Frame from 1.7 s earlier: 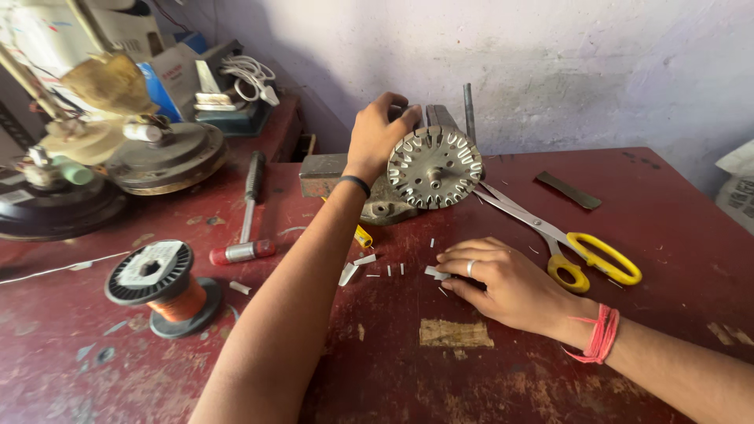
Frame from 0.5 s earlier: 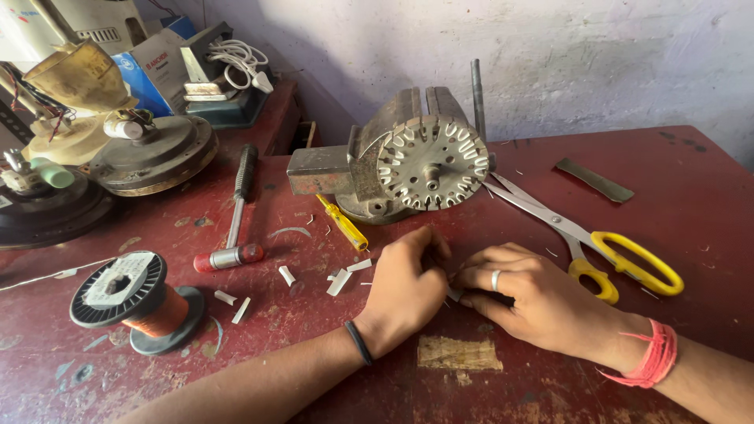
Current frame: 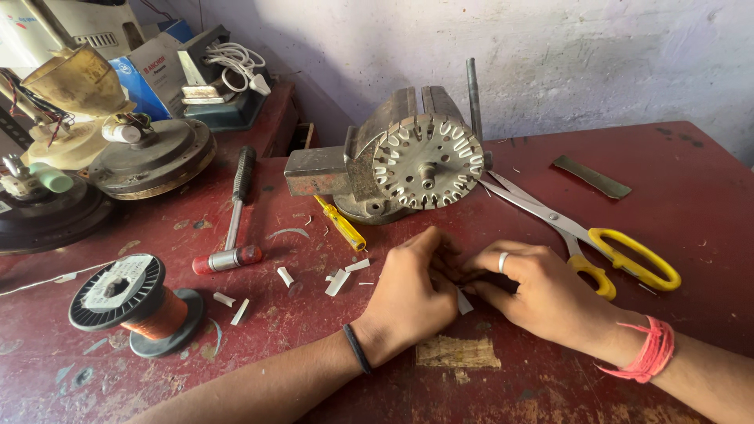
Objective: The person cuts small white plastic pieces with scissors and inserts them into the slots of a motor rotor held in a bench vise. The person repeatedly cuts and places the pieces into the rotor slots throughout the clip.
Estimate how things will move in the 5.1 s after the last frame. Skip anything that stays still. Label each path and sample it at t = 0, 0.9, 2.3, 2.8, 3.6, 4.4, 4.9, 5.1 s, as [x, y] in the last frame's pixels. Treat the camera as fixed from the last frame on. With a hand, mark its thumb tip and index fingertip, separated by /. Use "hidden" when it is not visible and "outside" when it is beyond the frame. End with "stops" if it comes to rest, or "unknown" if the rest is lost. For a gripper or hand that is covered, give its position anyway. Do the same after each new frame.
small white plastic piece: [463, 302] [471, 258] [465, 413] hidden hidden [488, 276] [461, 238] [459, 236]
left hand: [443, 282]/[451, 257] [484, 269]/[472, 233] [462, 258]/[472, 252] [448, 247]/[469, 243] [485, 276]/[490, 266] [491, 279]/[494, 272] [456, 238]/[463, 236] [459, 237]/[462, 237]
right hand: [478, 292]/[465, 270] [485, 289]/[481, 238] [488, 283]/[481, 269] [470, 363]/[467, 351] [505, 277]/[496, 269] [509, 280]/[506, 266] [587, 275]/[596, 233] [589, 271]/[604, 221]

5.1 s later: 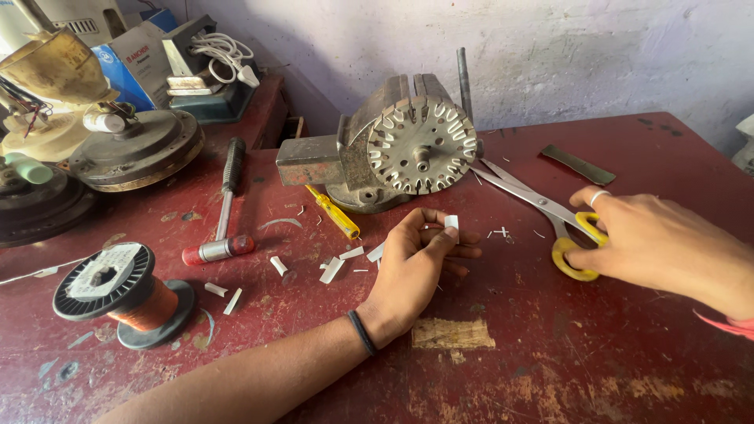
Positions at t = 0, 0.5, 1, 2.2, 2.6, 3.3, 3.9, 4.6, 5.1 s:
yellow-handled scissors: [561, 213] [580, 182] [732, 78] [502, 231] [503, 235] [503, 242] [507, 244] [505, 246] [503, 238]
left hand: [451, 227]/[453, 227] [453, 223]/[465, 233] [454, 221]/[461, 223] [453, 228]/[460, 230] [454, 229]/[465, 228] [451, 228]/[458, 237] [455, 242]/[464, 239] [454, 239]/[460, 240] [451, 236]/[456, 236]
right hand: [576, 258]/[590, 211] [659, 144]/[621, 163] [707, 135]/[661, 105] [510, 298]/[504, 225] [513, 302]/[507, 235] [513, 304]/[501, 247] [517, 311]/[506, 247] [514, 304]/[509, 259] [520, 306]/[504, 225]

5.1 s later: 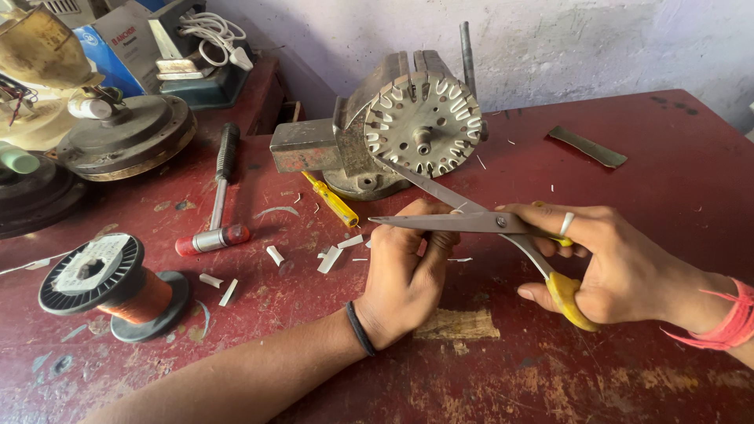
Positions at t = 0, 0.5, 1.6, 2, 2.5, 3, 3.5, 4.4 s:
yellow-handled scissors: [508, 224] [506, 229] [505, 217] [573, 167] [518, 197] [504, 211] [504, 218] [507, 221]
small white plastic piece: hidden hidden [449, 202] [433, 204] [440, 207] [447, 198] [450, 204] [451, 204]
left hand: [453, 222]/[459, 223] [457, 225]/[462, 234] [445, 209]/[453, 204] [434, 198]/[443, 203] [444, 211]/[442, 195] [444, 208]/[451, 203] [453, 210]/[454, 215] [453, 211]/[457, 218]
right hand: [524, 293]/[508, 210] [520, 298]/[501, 215] [513, 292]/[505, 197] [539, 264]/[545, 176] [506, 281]/[522, 198] [503, 286]/[516, 200] [513, 288]/[518, 209] [520, 292]/[519, 223]

